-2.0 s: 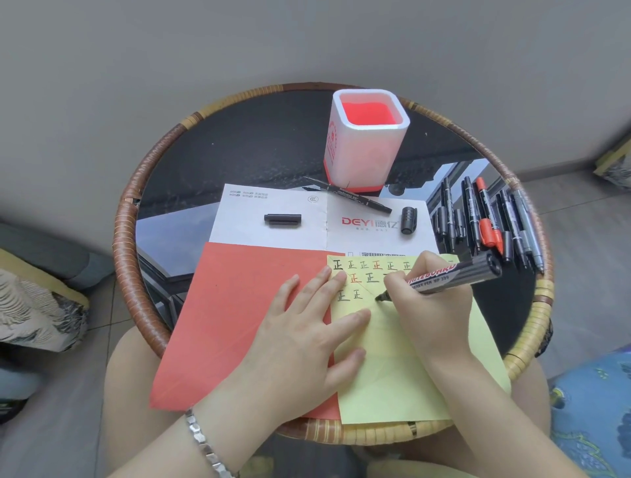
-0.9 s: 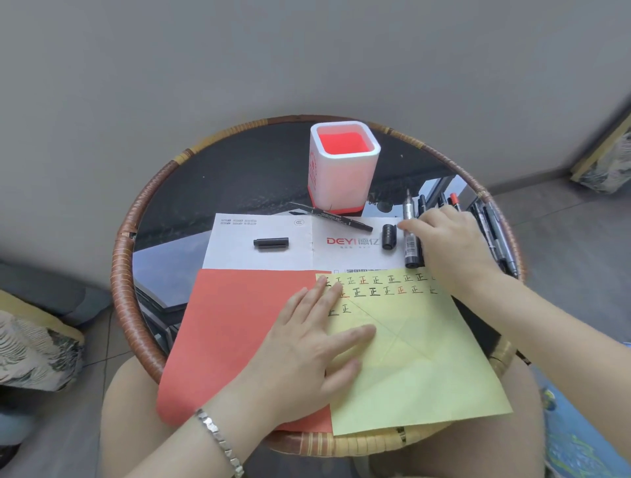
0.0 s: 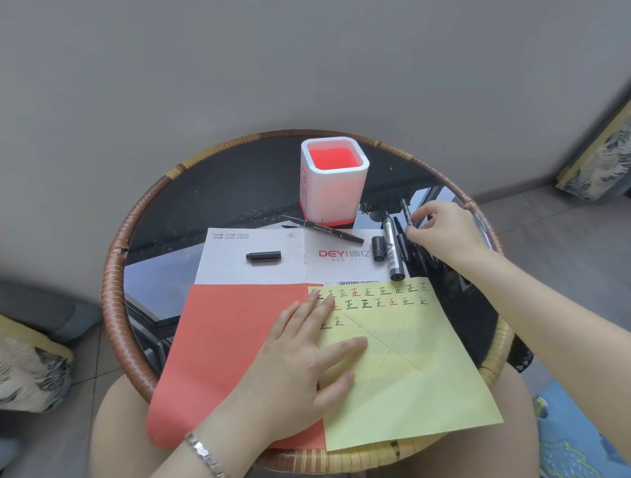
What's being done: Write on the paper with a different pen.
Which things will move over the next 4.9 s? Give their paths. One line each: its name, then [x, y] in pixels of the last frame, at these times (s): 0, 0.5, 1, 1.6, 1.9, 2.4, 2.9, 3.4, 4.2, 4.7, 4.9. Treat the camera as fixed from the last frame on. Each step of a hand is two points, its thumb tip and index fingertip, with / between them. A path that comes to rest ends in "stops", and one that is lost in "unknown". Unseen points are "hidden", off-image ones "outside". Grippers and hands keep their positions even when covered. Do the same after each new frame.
slim black marker pen: [411, 225] [431, 252] [391, 284] [398, 294] [392, 296] [394, 296] [400, 296] [392, 299] stops
right hand: [407, 225]/[410, 215] [414, 238]/[400, 242] [374, 261]/[352, 280] [360, 285]/[371, 312] [357, 287]/[367, 312] [360, 285]/[368, 311] [362, 278]/[368, 301] [361, 290]/[379, 311] [364, 301]/[383, 317] stops

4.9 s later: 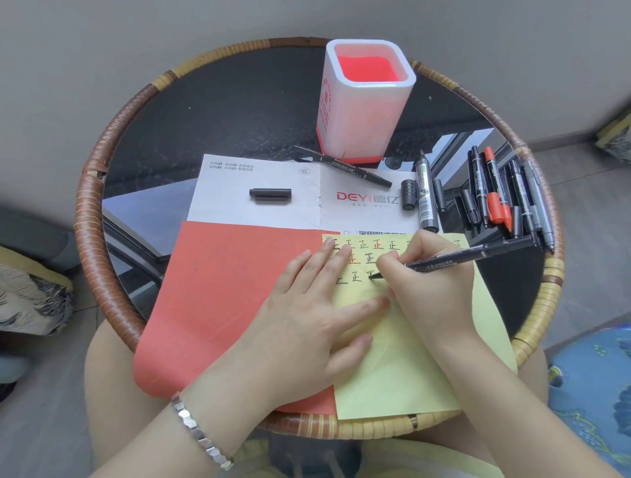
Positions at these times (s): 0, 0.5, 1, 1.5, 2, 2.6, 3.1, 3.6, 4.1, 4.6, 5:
slim black marker pen: [453, 259] [461, 259] [472, 249] [466, 195] stops
slim black marker pen: [478, 187] [478, 187] [478, 187] [478, 187] [498, 167] outside [529, 258] [500, 253] [486, 252] stops
left hand: [363, 331]/[377, 303] [363, 331]/[377, 303] [362, 333]/[377, 304] [365, 332]/[380, 302] [366, 333]/[381, 303] [363, 333]/[378, 303] [367, 330]/[372, 318] [380, 329]/[393, 294] [381, 330]/[392, 295] [382, 329]/[392, 298] [382, 328]/[394, 293]
right hand: [386, 253]/[410, 274] [396, 256]/[420, 277] [428, 225]/[422, 205] [475, 200]/[449, 181] [481, 173]/[480, 166] [481, 191]/[504, 228] [394, 227]/[422, 255] [410, 246]/[426, 262] [405, 247]/[420, 264] [409, 252]/[426, 265] [414, 251]/[429, 264]

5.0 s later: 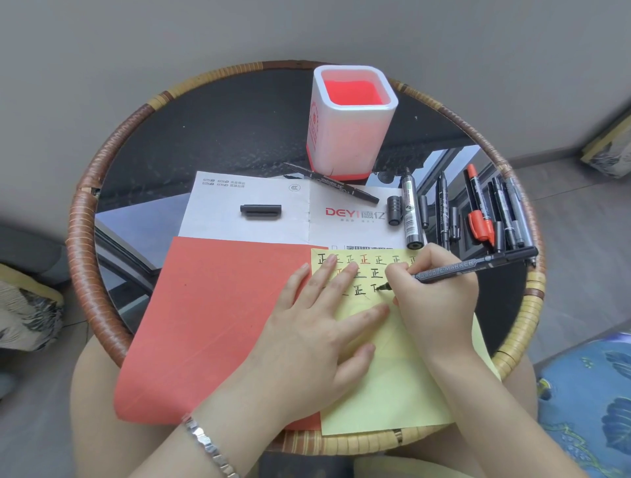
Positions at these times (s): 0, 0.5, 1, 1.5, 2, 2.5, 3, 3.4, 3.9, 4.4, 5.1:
slim black marker pen: [457, 268] [455, 269] [461, 267] [448, 281] [492, 211] [467, 220] stops
red marker pen: [480, 203] [480, 203] [480, 203] [480, 203] [480, 203] [506, 190] [523, 189] [512, 281] [496, 275] [495, 278] [489, 275]
left hand: [368, 341]/[381, 306] [367, 343]/[379, 309] [368, 342]/[379, 310] [368, 341]/[377, 313] [367, 342]/[377, 313] [366, 342]/[378, 313] [367, 342]/[378, 313] [367, 343]/[378, 313] [366, 343]/[376, 314] [383, 342]/[387, 311] [383, 342]/[391, 309]
right hand: [399, 265]/[413, 278] [394, 266]/[412, 284] [400, 271]/[424, 290] [395, 234]/[404, 238] [499, 220]/[476, 201] [492, 197]/[479, 184] [473, 191]/[463, 187] [409, 240]/[407, 252] [411, 257]/[431, 282] [407, 257]/[425, 280] [404, 266]/[423, 286]

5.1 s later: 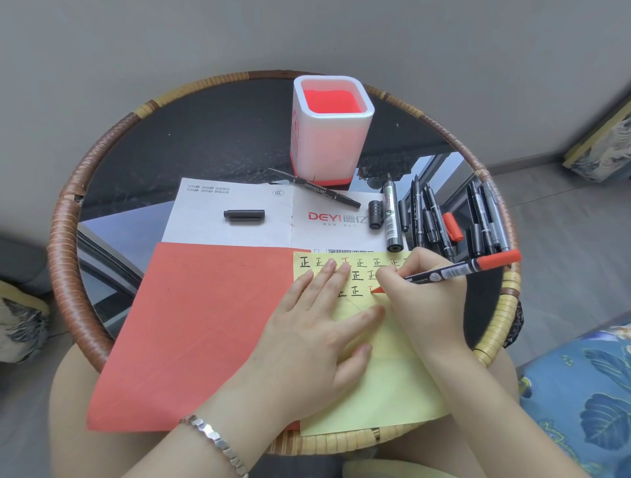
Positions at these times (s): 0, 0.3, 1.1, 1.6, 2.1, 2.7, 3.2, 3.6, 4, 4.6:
red marker pen: [448, 271] [448, 272] [448, 272] [476, 286] [494, 218] [464, 224] stops
black pen with white lettering: [484, 221] [484, 221] [484, 221] [484, 221] [484, 221] [484, 221] [466, 214] [495, 209] [455, 290] [462, 272]
right hand: [384, 268]/[401, 287] [386, 267]/[405, 286] [387, 270]/[405, 289] [391, 235]/[408, 255] [495, 223]/[477, 206] [500, 219]/[488, 214] [473, 232]/[484, 214] [446, 243]/[452, 245] [382, 256]/[388, 257] [401, 255]/[411, 285]

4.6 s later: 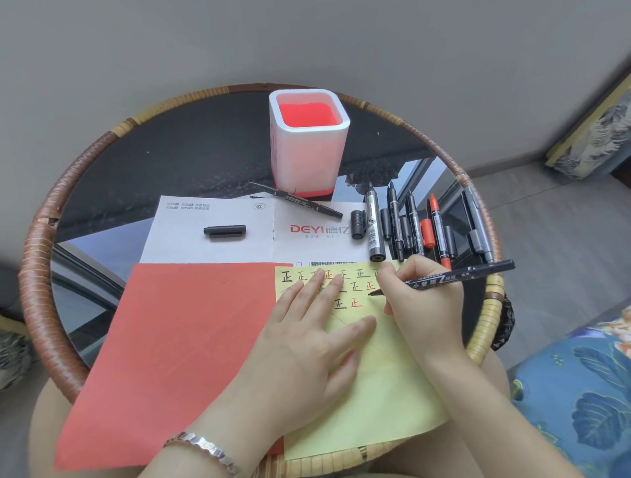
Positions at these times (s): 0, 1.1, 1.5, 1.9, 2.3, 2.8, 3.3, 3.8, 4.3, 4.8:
black pen with white lettering: [444, 279] [443, 277] [445, 278] [441, 279] [450, 279] [448, 298] [487, 236] [460, 235] stops
grey pen: [479, 226] [479, 226] [479, 226] [479, 226] [479, 226] [479, 226] [480, 219] [480, 215] [489, 205] [480, 286]
left hand: [352, 350]/[365, 328] [352, 349]/[363, 326] [352, 347]/[364, 327] [352, 347]/[363, 327] [352, 349]/[363, 326] [357, 345]/[358, 338] [365, 349]/[379, 321] stops
right hand: [383, 264]/[394, 295] [384, 274]/[399, 300] [386, 270]/[400, 296] [382, 275]/[394, 301] [390, 278]/[403, 301] [387, 245]/[397, 257] [495, 236]/[473, 225] [485, 224]/[482, 217] [479, 216]/[465, 210] [397, 249]/[398, 274]

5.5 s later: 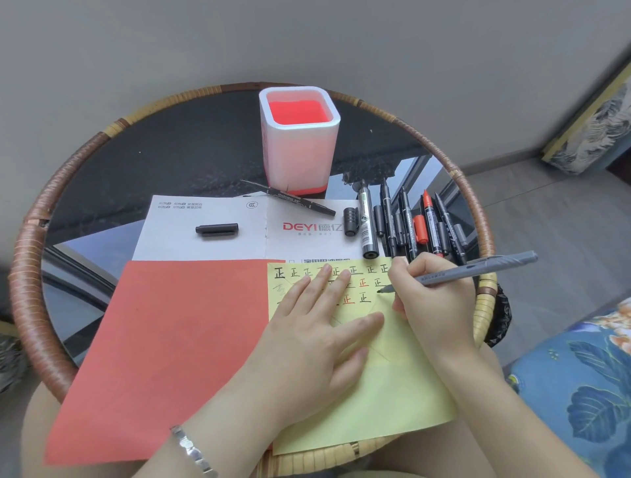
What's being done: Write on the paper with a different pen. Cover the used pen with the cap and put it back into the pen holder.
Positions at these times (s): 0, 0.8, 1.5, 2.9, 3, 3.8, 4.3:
grey pen: [460, 272] [459, 271] [459, 269] [508, 249] [518, 239] [447, 290] [436, 275]
small grey pen cap: [460, 236] [460, 236] [460, 236] [460, 236] [460, 236] [396, 267] [285, 269]
left hand: [360, 347]/[372, 323] [360, 347]/[372, 323] [359, 344]/[371, 321] [360, 346]/[372, 322] [359, 346]/[373, 321] [369, 296]/[376, 260] [298, 274]/[295, 263]
right hand: [395, 258]/[402, 294] [396, 259]/[403, 296] [394, 261]/[402, 294] [454, 233]/[453, 223] [473, 244]/[483, 233] [385, 291]/[419, 267] [420, 233]/[361, 234]

